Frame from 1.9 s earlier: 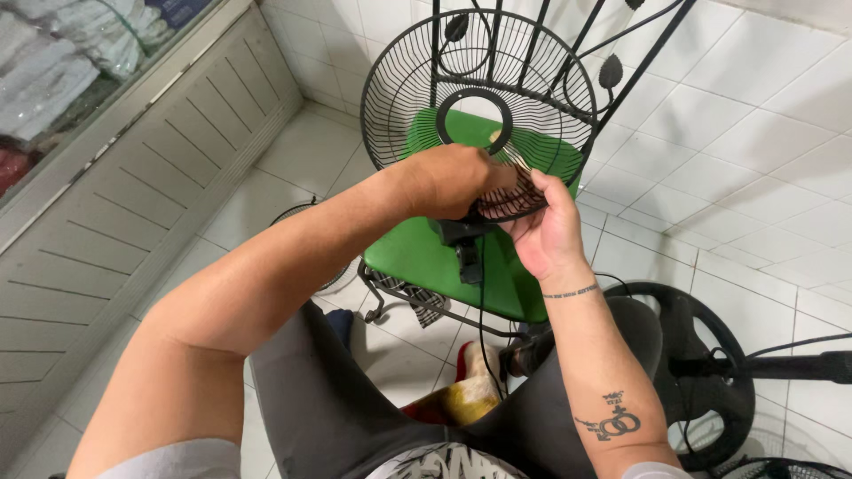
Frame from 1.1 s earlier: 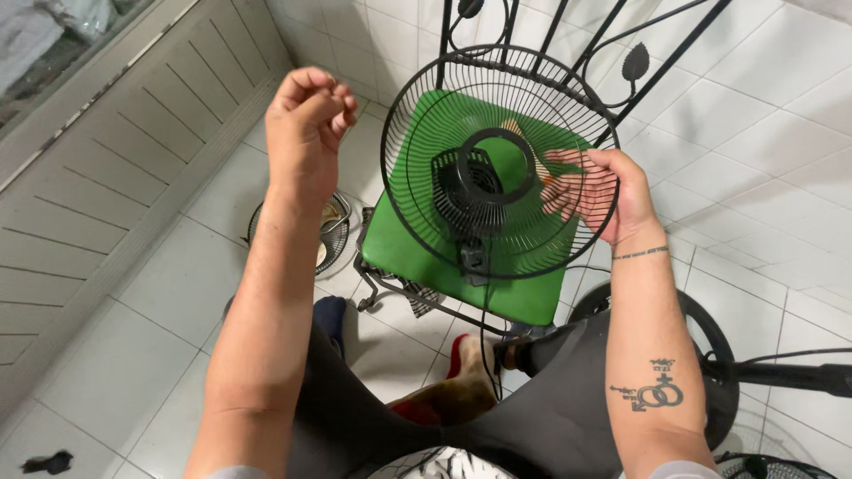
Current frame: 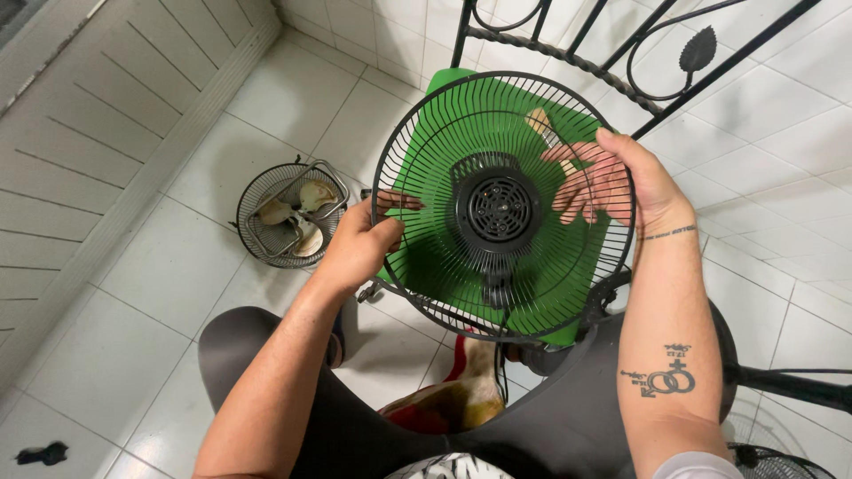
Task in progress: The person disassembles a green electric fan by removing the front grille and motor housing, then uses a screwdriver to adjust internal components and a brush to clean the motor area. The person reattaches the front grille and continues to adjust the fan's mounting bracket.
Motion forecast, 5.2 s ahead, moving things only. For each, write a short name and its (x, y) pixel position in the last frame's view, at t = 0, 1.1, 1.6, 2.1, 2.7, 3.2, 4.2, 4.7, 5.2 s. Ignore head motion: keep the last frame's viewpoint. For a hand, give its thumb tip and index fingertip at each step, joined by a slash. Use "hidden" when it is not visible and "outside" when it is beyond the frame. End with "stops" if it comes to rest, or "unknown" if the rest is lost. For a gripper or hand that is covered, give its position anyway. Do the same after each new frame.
black wire fan grille: (502, 206) (496, 206) (496, 204) (490, 208) (484, 212) (492, 209) stops
left hand: (397, 226)/(419, 207) (391, 209)/(403, 201) (394, 192)/(403, 193) (388, 202)/(394, 196) (384, 201)/(388, 198) (334, 174)/(341, 115) (479, 192)/(512, 128) (549, 182)/(563, 157) (477, 138)/(478, 127)
right hand: (605, 132)/(552, 158) (591, 167)/(564, 165) (591, 171)/(564, 168) (588, 173)/(563, 170) (590, 170)/(560, 167) (619, 144)/(662, 107) (489, 201)/(493, 186) (569, 158)/(547, 141) (631, 173)/(632, 170)

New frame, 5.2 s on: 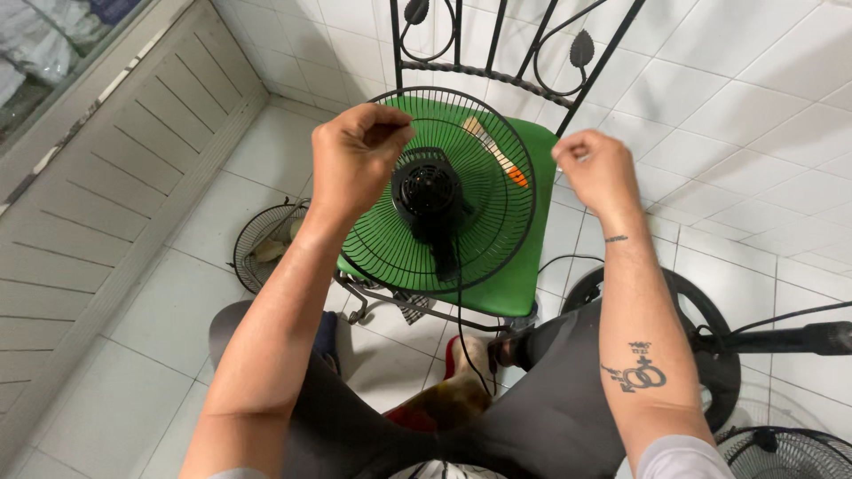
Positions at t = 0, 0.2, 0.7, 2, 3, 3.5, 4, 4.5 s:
black wire fan grille: (431, 189) (431, 189) (431, 189) (431, 189) (425, 184) (425, 184) (416, 183) (410, 181)
black-handled screwdriver: hidden hidden (504, 192) (461, 145) (392, 140) (395, 149) (397, 147) (381, 155)
left hand: (406, 127)/(405, 118) (383, 140)/(379, 134) (386, 167)/(384, 158) (412, 190)/(411, 147) (399, 190)/(401, 141) (393, 189)/(402, 142) (409, 187)/(399, 169) (404, 191)/(401, 172)
right hand: (557, 150)/(559, 149) (492, 213)/(493, 197) (488, 201)/(495, 184) (487, 133)/(499, 112) (387, 151)/(384, 121) (389, 162)/(388, 131) (380, 168)/(394, 129) (379, 171)/(372, 144)

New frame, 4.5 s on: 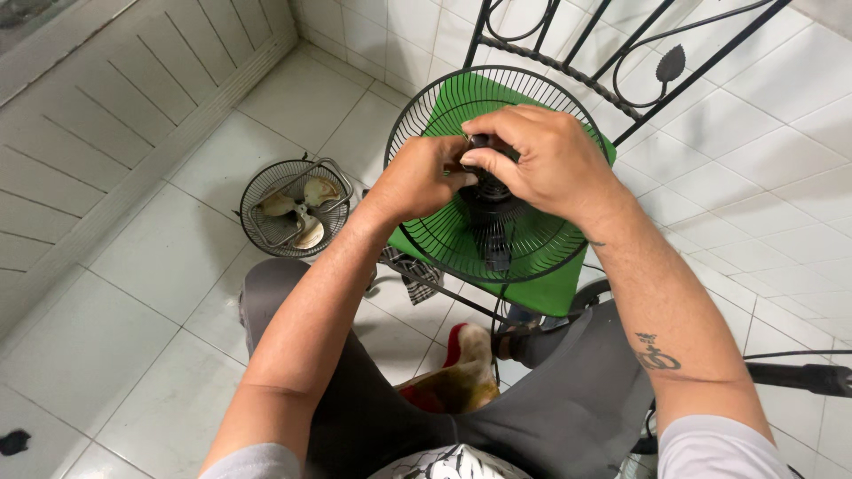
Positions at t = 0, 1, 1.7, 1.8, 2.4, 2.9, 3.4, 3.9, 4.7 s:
black wire fan grille: (495, 174) (488, 181) (504, 171) (505, 171) (502, 174) (496, 176) (497, 178) (469, 182) (469, 182)
black-handled screwdriver: (478, 141) hidden (488, 155) (484, 160) (482, 167) (482, 168) (481, 163) (418, 122) (331, 222)
left hand: (474, 181)/(474, 161) (486, 194)/(479, 140) (422, 124)/(449, 136) (430, 130)/(454, 139) (432, 135)/(452, 142) (428, 138)/(451, 147) (428, 139)/(450, 142) (280, 88)/(296, 82) (239, 244)/(239, 235)
right hand: (470, 158)/(471, 128) (468, 163)/(483, 139) (487, 159)/(510, 138) (492, 151)/(528, 128) (495, 166)/(518, 141) (497, 166)/(532, 147) (478, 158)/(525, 147) (409, 139)/(441, 125) (321, 227)/(329, 227)

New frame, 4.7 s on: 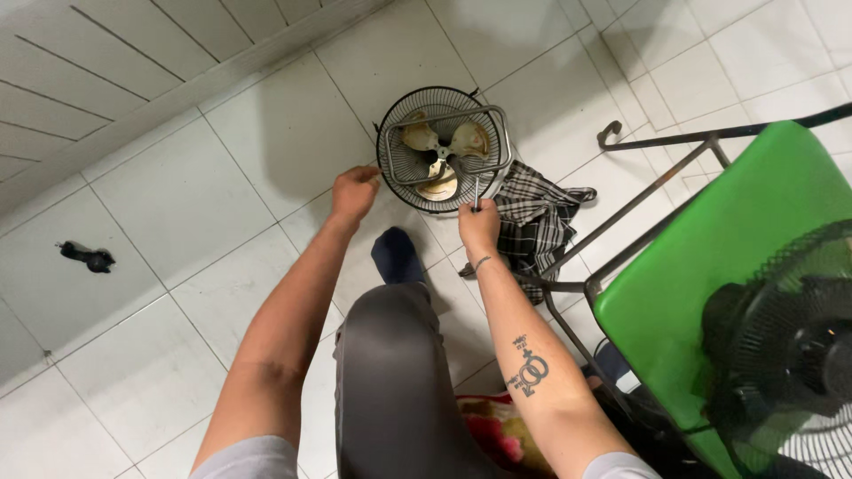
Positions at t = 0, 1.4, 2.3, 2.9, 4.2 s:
black wire fan grille: (812, 349) (812, 349) (812, 349) (812, 349) (810, 395)
black-handled screwdriver: (475, 201) (472, 205) (462, 183) (614, 200) outside
left hand: (376, 181)/(378, 169) (440, 195)/(440, 196) (448, 175)/(441, 166) (573, 82)/(569, 74) (824, 368)/outside
right hand: (464, 201)/(470, 204) (462, 202)/(464, 201) (448, 185)/(444, 175) (598, 220)/(624, 190) outside

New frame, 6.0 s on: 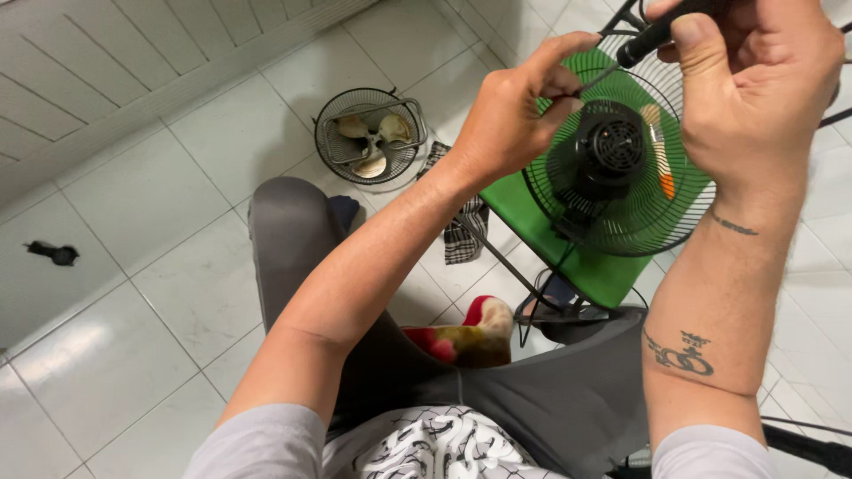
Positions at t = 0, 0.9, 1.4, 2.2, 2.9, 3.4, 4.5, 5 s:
black wire fan grille: (618, 142) (618, 142) (618, 142) (613, 167) (589, 167) stops
black-handled screwdriver: (642, 45) (719, 81) (756, 98) (719, 157) (681, 145) (680, 147) (700, 166) (695, 163)
left hand: (575, 103)/(592, 36) (627, 131)/(657, 95) (649, 138)/(675, 111) (635, 161)/(670, 146) (624, 143)/(648, 137) (627, 142)/(649, 132) (622, 166)/(659, 142) (622, 165)/(646, 151)
right hand: (682, 26)/(686, 14) (750, 87)/(761, 73) (783, 85)/(820, 67) (736, 139)/(749, 133) (724, 138)/(721, 164) (717, 136)/(712, 163) (716, 148)/(723, 139) (708, 148)/(717, 144)

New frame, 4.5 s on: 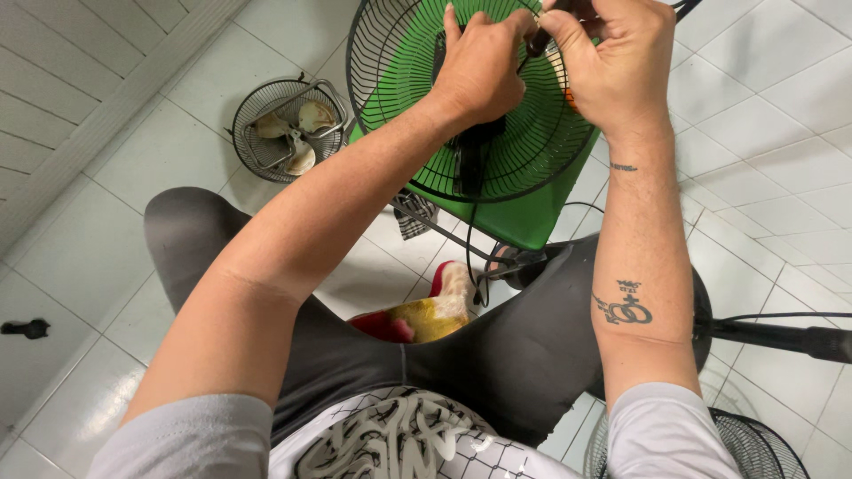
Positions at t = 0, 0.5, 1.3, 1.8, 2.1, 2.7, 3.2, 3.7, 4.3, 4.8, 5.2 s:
black wire fan grille: (473, 82) (469, 80) (474, 79) (468, 76) (465, 76) (469, 75) (472, 74) (472, 68) (481, 69) stops
black-handled screwdriver: (541, 39) (540, 38) (571, 23) (560, 35) (554, 36) (554, 37) outside outside outside (550, 9) (558, 13)
left hand: (503, 70)/(531, 31) (503, 69)/(521, 46) (490, 109)/(511, 33) (477, 114)/(517, 50) (474, 112)/(517, 56) (473, 110)/(518, 59) (484, 109)/(514, 51) (528, 54)/(525, 31) (525, 63)/(530, 42) (523, 62)/(526, 44) (535, 66)/(525, 43)
right hand: (549, 12)/outside (547, 15)/(551, 7) (581, 9)/outside (558, 35)/outside (555, 37)/outside (549, 36)/(577, 2) (521, 3)/outside outside (541, 17)/outside (555, 20)/outside (544, 18)/outside

